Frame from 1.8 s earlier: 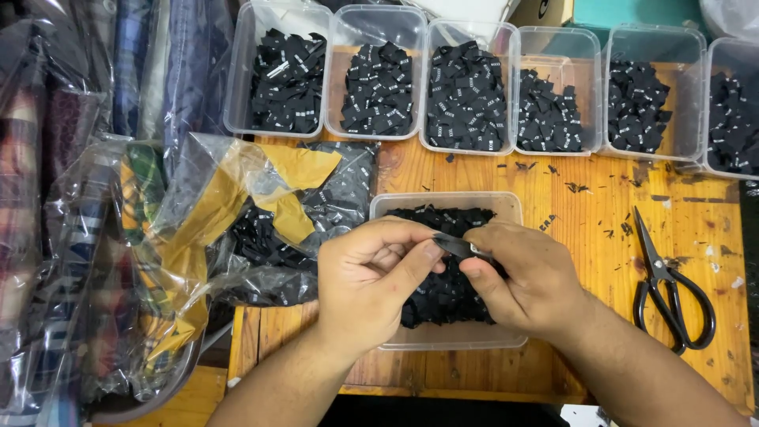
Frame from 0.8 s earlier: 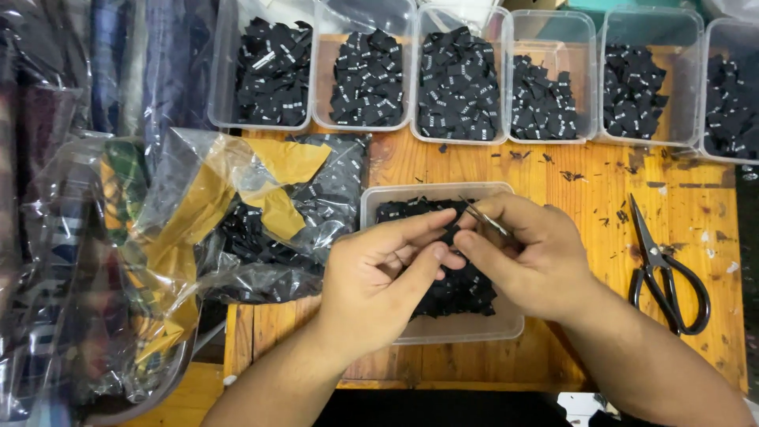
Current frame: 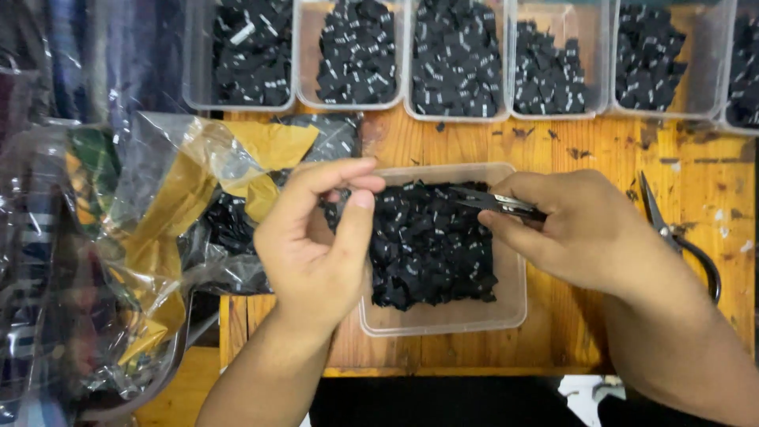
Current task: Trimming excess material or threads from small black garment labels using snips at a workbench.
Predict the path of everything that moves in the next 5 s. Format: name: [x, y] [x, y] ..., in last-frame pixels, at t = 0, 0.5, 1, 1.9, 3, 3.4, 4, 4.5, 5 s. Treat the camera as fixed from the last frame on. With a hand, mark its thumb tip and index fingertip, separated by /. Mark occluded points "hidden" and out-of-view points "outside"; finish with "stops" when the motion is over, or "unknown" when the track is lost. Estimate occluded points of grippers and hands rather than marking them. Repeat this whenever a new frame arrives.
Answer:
small metal thread snips: [503, 204] [508, 214] [538, 190] [586, 196] [513, 204] [501, 220] [504, 221] [687, 80] [636, 101]
small black garment label: hidden hidden hidden hidden [427, 223] [446, 231] [447, 230] hidden hidden
left hand: [364, 186]/[368, 166] [429, 212]/[431, 206] [423, 213]/[427, 220] [475, 235]/[477, 241] [438, 236]/[412, 222] [450, 245]/[423, 223] [453, 246]/[431, 220] [404, 211]/[395, 195] [318, 196]/[311, 180]
right hand: [489, 221]/[487, 198] [505, 224]/[504, 226] [528, 202]/[521, 179] [565, 208]/[562, 180] [486, 225]/[479, 217] [472, 239]/[467, 227] [465, 240]/[466, 229] [654, 76]/[646, 79] [609, 104]/[614, 80]

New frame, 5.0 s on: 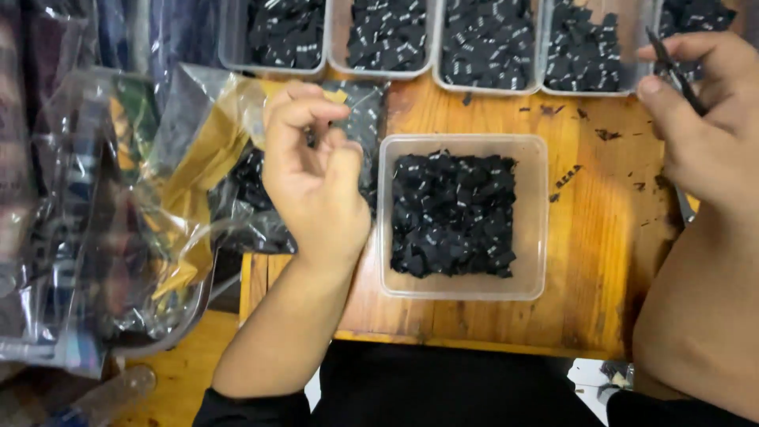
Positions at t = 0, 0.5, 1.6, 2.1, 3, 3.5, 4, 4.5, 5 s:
small metal thread snips: [676, 74] [471, 224] [438, 227] [424, 237] [490, 176] [453, 201] [450, 202] [491, 188] [495, 189]
small black garment label: hidden hidden hidden hidden hidden hidden hidden [454, 184] [431, 158]
left hand: [347, 146]/[344, 123] [328, 141]/[321, 120] [338, 133]/[331, 116] [340, 130]/[331, 118] [403, 143]/[409, 142] [384, 130]/[399, 119] [385, 137]/[400, 123] [445, 183]/[448, 169] [425, 162]/[425, 159]
right hand: [646, 76]/[654, 51] [482, 228]/[465, 236] [452, 239]/[462, 224] [442, 223]/[399, 197] [451, 181]/[445, 180] [439, 208]/[430, 185] [453, 210]/[441, 196] [463, 197]/[460, 200] [462, 210]/[466, 207]

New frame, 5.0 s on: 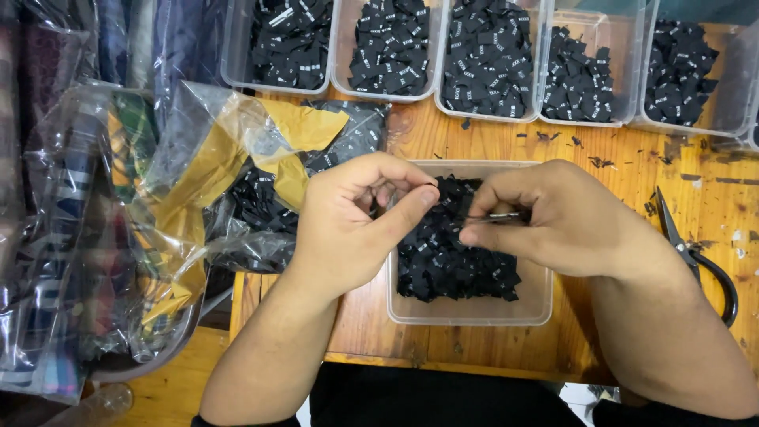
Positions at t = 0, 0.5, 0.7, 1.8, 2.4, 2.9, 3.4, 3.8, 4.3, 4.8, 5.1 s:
small metal thread snips: [496, 217] [493, 205] [510, 196] [526, 195] [516, 204] [510, 214] [504, 206] [526, 202] [513, 179] [519, 186] [521, 189]
small black garment label: [435, 187] [452, 201] [462, 200] [472, 212] [459, 216] [460, 221] [464, 205] [455, 196] [450, 189] stops
left hand: [430, 192]/[430, 189] [446, 210]/[446, 188] [447, 208]/[460, 197] [459, 222]/[457, 214] [442, 225]/[449, 221] [442, 220]/[450, 226] [448, 230]/[462, 195] [445, 206]/[451, 181] [439, 201]/[442, 190] [446, 201]/[455, 181] [448, 204]/[455, 192]
right hand: [463, 237]/[467, 234] [462, 217]/[452, 205] [469, 203]/[462, 199] [482, 200]/[472, 207] [469, 219]/[464, 212] [466, 237]/[459, 217] [464, 213]/[467, 208] [470, 202]/[467, 194] [464, 204]/[462, 195] [459, 196]/[462, 194] [459, 197]/[462, 185]

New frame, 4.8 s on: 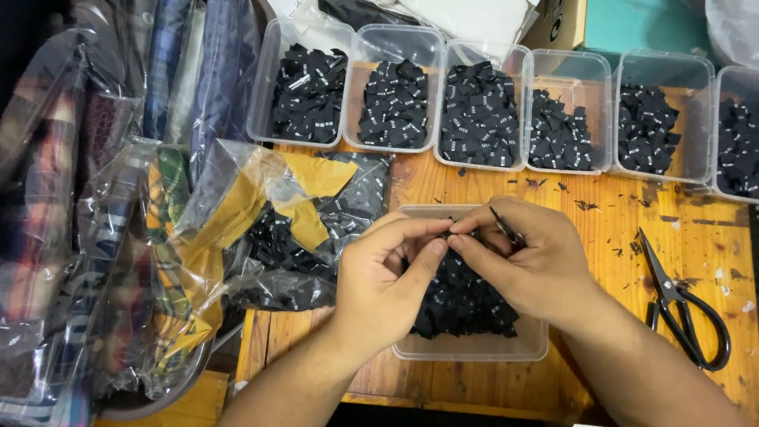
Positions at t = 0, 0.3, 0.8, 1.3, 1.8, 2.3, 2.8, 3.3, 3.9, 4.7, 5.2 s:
small metal thread snips: [506, 229] [508, 231] [465, 227] [454, 240] [455, 240] [456, 242] [458, 242] [479, 197] [495, 229] stops
left hand: [443, 242]/[450, 224] [444, 244]/[450, 234] [428, 235]/[427, 229] [425, 235]/[426, 232] [430, 240]/[429, 237] [430, 241]/[429, 236] [431, 242]/[430, 237] [429, 239]/[432, 218] [422, 242]/[446, 222] [439, 248]/[454, 227] [435, 243]/[430, 209]
right hand: [455, 238]/[457, 235] [454, 239]/[457, 227] [473, 243]/[444, 230] [457, 254]/[437, 244] [457, 253]/[435, 241] [455, 255]/[434, 242] [456, 252]/[440, 247] [486, 210]/[457, 208] [459, 246]/[458, 240] [464, 241]/[469, 245] [465, 250]/[461, 251]

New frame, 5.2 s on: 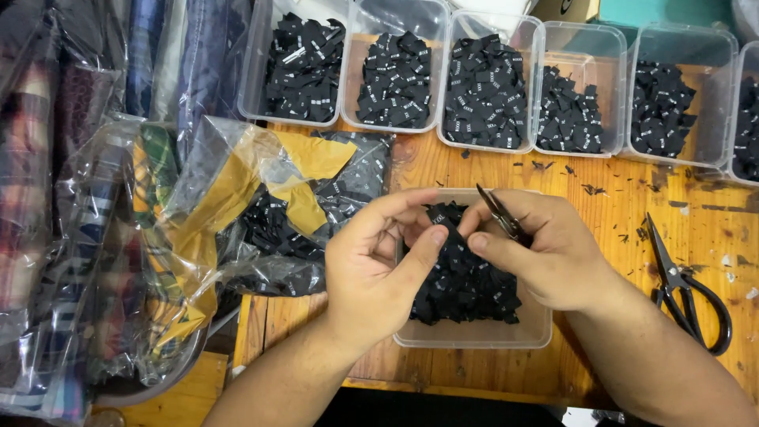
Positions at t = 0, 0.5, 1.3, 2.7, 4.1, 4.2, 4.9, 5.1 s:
small metal thread snips: [502, 216] [496, 217] [505, 226] [503, 212] [516, 210] [513, 208] [504, 217] [503, 216]
small black garment label: [441, 219] [444, 222] [459, 238] stops
left hand: [440, 230]/[435, 193] [442, 235]/[430, 199] [450, 243]/[442, 226] [451, 236]/[451, 221] [448, 235]/[457, 234] [454, 239]/[452, 232] [452, 236]/[442, 227] [453, 238]/[445, 227]
right hand: [470, 237]/[466, 238] [457, 242]/[463, 235] [465, 238]/[464, 229] [468, 231]/[468, 229] [467, 231]/[485, 229] [463, 233]/[481, 228] [465, 236]/[467, 235] [469, 233]/[468, 235]

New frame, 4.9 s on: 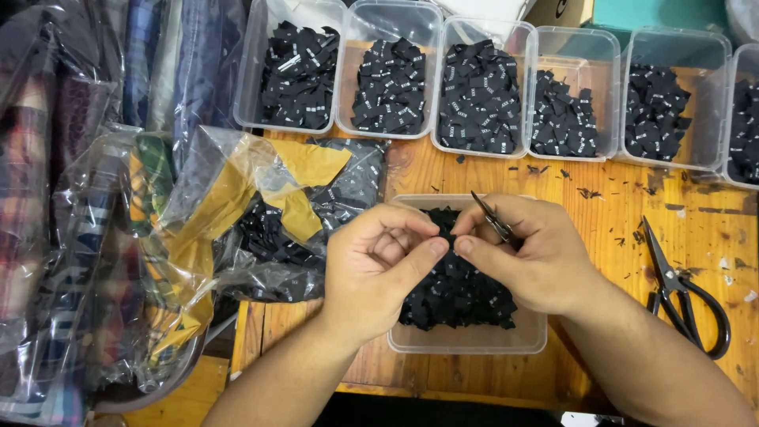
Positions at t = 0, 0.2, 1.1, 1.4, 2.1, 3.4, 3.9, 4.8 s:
small metal thread snips: [496, 222] [495, 221] [497, 221] [496, 222] [496, 215] [462, 234] [443, 247] [439, 252]
small black garment label: [449, 238] [450, 239] [448, 236] [447, 237] [449, 236] [427, 230] [427, 238] [423, 245]
left hand: [443, 242]/[433, 233] [444, 244]/[436, 233] [439, 241]/[430, 220] [438, 239]/[427, 218] [441, 245]/[426, 222] [422, 233]/[408, 223] [419, 239]/[404, 233] [414, 249]/[398, 250]
right hand: [458, 241]/[459, 241] [461, 238]/[461, 240] [459, 240]/[459, 240] [456, 242]/[458, 240] [459, 235]/[459, 235] [466, 240]/[454, 258] [450, 261]/[443, 274] [445, 269]/[438, 275]

